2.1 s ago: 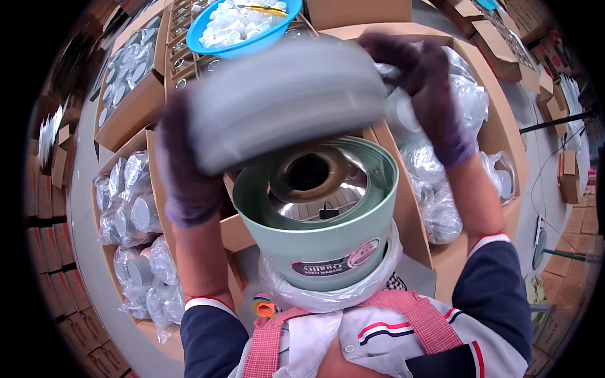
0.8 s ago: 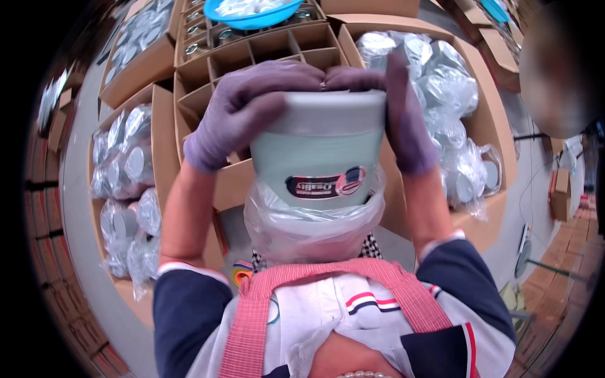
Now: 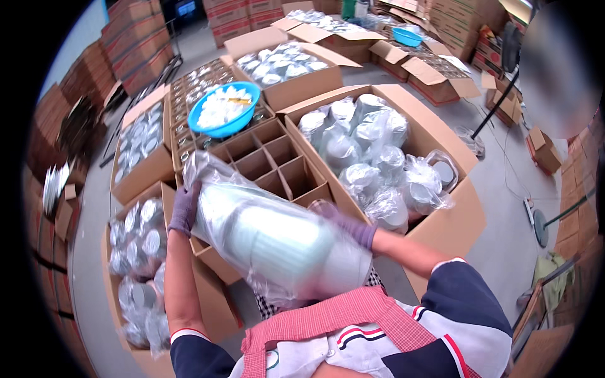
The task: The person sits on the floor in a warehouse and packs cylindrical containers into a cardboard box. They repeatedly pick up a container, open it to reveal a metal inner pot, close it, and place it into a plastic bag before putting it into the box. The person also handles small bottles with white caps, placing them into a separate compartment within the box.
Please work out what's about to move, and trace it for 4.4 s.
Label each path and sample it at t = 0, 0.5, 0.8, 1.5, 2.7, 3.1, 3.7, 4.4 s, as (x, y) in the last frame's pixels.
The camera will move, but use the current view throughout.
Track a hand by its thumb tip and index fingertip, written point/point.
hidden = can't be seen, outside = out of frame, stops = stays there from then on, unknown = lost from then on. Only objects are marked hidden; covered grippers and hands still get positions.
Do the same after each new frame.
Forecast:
green thermos body: (274, 236) (457, 163) (427, 155) (394, 121) stops
grey thermos base cap: (206, 203) (503, 195) hidden hidden hidden hidden hidden hidden
clear plastic bag: (279, 241) (446, 166) (428, 153) (388, 111) stops
cardboard box with dividers: (269, 170) (269, 170) (269, 184) (240, 195) (331, 187) (378, 165) (371, 184) (309, 162)
flat cardboard sheet: hidden hidden hidden hidden (257, 133) (313, 137) (360, 177) (98, 198)
left hand: (203, 180)/(205, 183) (304, 155)/(307, 156) (228, 203)/(228, 206) (221, 278)/(211, 278) (260, 163)/(259, 140) (354, 181)/(335, 162) (224, 184)/(212, 166) (46, 272)/(45, 260)
right hand: (331, 234)/(321, 228) (437, 188)/(444, 180) (416, 170)/(420, 174) (316, 198)/(318, 191) (434, 142)/(422, 112) (496, 109)/(486, 97) (536, 140)/(527, 128) (314, 70)/(317, 77)

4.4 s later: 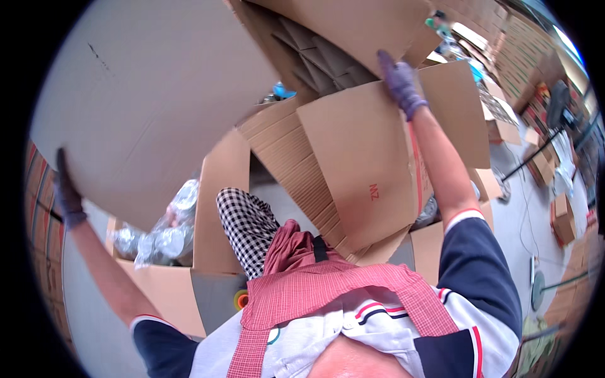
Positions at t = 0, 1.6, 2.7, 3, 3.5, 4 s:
cardboard box with dividers: (354, 132) (327, 128) (186, 137) (130, 170) (116, 213) (116, 213)
left hand: (70, 149)/(74, 141) (255, 125)/(247, 129) (109, 232)/(104, 229) (125, 259)/(129, 252) (232, 180)/(243, 175) (312, 226)/(312, 226)
right hand: (380, 56)/(382, 64) (341, 167)/(345, 144) (277, 114)/(279, 116) (161, 150)/(168, 145) (396, 188)/(402, 188) (400, 220)/(406, 217)

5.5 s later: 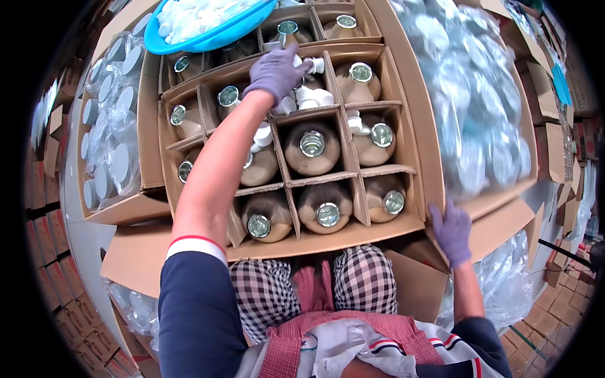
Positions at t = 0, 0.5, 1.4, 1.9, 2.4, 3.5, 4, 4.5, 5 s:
white plastic cap: (316, 65) (316, 65) (366, 75) (350, 54) stops
white plastic cap: hidden (288, 65) (261, 57) (211, 81) stops
white plastic cap: hidden hidden hidden (173, 111) (160, 108) stops
white plastic cap: hidden hidden hidden (307, 91) (293, 73) (277, 61) stops
white plastic cap: hidden (255, 107) (255, 107) (255, 107) (232, 134) (224, 144) stops
white plastic cap: (262, 135) (262, 135) (262, 135) (262, 135) (262, 135) (156, 159) (167, 158) (167, 164) (167, 164)
white plastic cap: hidden hidden hidden hidden (323, 94) (315, 54) (381, 115) (378, 115) (375, 114)
white plastic cap: hidden (268, 90) (268, 90) (268, 90) (268, 90) (268, 90) (268, 90) (278, 87) (298, 128)
white plastic cap: (354, 122) (354, 122) (354, 122) (354, 122) (354, 122) (354, 122) (354, 122) (348, 107) (407, 178)
left hand: (306, 65)/(294, 47) (283, 71)/(292, 54) (263, 65)/(261, 52) (182, 114)/(177, 92) (238, 139)/(233, 119) (162, 147)/(151, 141) (179, 151)/(160, 142) (280, 84)/(264, 82) (241, 20)/outside
right hand: (432, 207)/(443, 208) (343, 70)/(331, 57) (358, 62)/(362, 58) (302, 91)/(308, 75) (274, 77)/(300, 74) (311, 62)/(321, 45) (382, 98)/(377, 94) (349, 110)/(343, 89) (394, 187)/(411, 158)

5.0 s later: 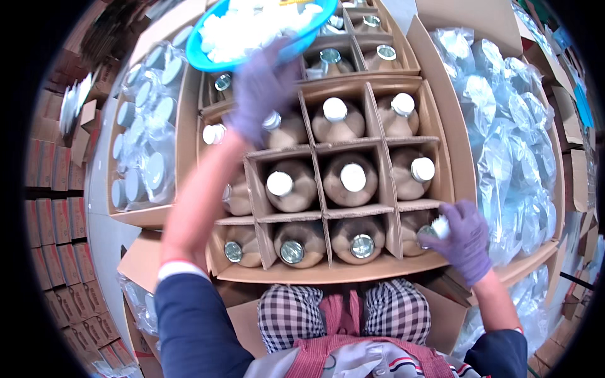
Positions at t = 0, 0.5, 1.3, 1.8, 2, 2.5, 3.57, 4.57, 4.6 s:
white plastic cap: (440, 228) (423, 234) (429, 236) stops
white plastic cap: hidden hidden hidden (352, 210) (375, 239) (372, 226) hidden hidden hidden
light grey thermos body: hidden hidden hidden hidden hidden (171, 198) (266, 352) outside outside
grey thermos base cap: hidden hidden hidden hidden hidden hidden (179, 359) outside outside
clear plastic bag: hidden hidden hidden hidden hidden (172, 201) (303, 338) outside outside
left hand: (297, 64)/(288, 39) (246, 29)/(242, 22) (239, 53)/(236, 41) (243, 263)/(236, 236) (250, 251)/(247, 237) (206, 218)/(201, 220) outside unknown
right hand: (427, 235)/(445, 210) (418, 230)/(422, 204) (254, 51)/(256, 53) (360, 223)/(343, 193) (374, 241)/(373, 219) (367, 238)/(368, 201) outside/(315, 370) unknown

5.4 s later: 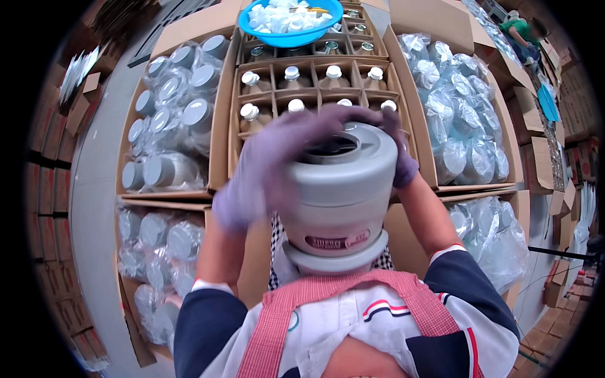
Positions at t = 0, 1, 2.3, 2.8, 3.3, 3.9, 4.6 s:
light grey thermos body: (336, 217) (338, 175) (343, 215) (332, 214) (332, 214) (335, 208) (340, 207)
grey thermos base cap: (340, 156) (341, 114) hidden (376, 68) (317, 109) (329, 131) (334, 132)
silvered glass thermos liner: hidden hidden (343, 156) (326, 167) (326, 167) hidden hidden
left hand: (263, 138)/(276, 105) (309, 146)/(304, 136) (333, 165)/(352, 129) (303, 42)/(313, 14) (280, 130)/(296, 79) (307, 169)/(326, 115) (233, 100)/(249, 81)
right hand: (372, 106)/(340, 117) (392, 88)/(365, 76) (368, 128)/(347, 116) (358, 77)/(353, 40) (395, 73)/(349, 75) (397, 84)/(348, 95) (428, 84)/(371, 65)

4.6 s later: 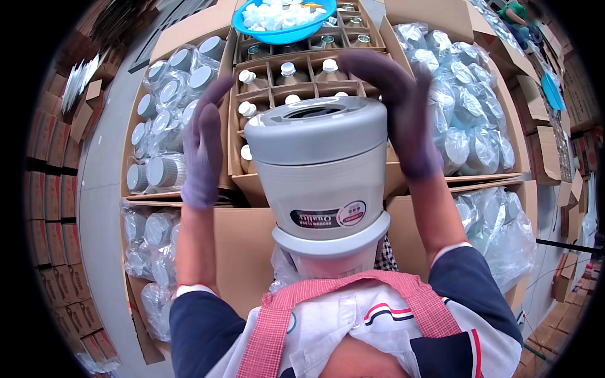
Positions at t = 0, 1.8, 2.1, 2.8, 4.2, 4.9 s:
light grey thermos body: (326, 203) (375, 249) (313, 221) (302, 233) (225, 167) (143, 275)
grey thermos base cap: (317, 128) (400, 166) (304, 137) (278, 146) (238, 123) (93, 264)
clear plastic bag: (284, 269) (265, 176) (272, 30) (312, 166) (255, 148) (178, 217)
bagged pink thermos: hidden hidden hidden (189, 310) (212, 289) (138, 348)
right hand: (411, 70)/(352, 56) (304, 95)/(307, 102) outside (432, 168)/(399, 155) (278, 180)/(280, 162) (221, 271)/(212, 253)

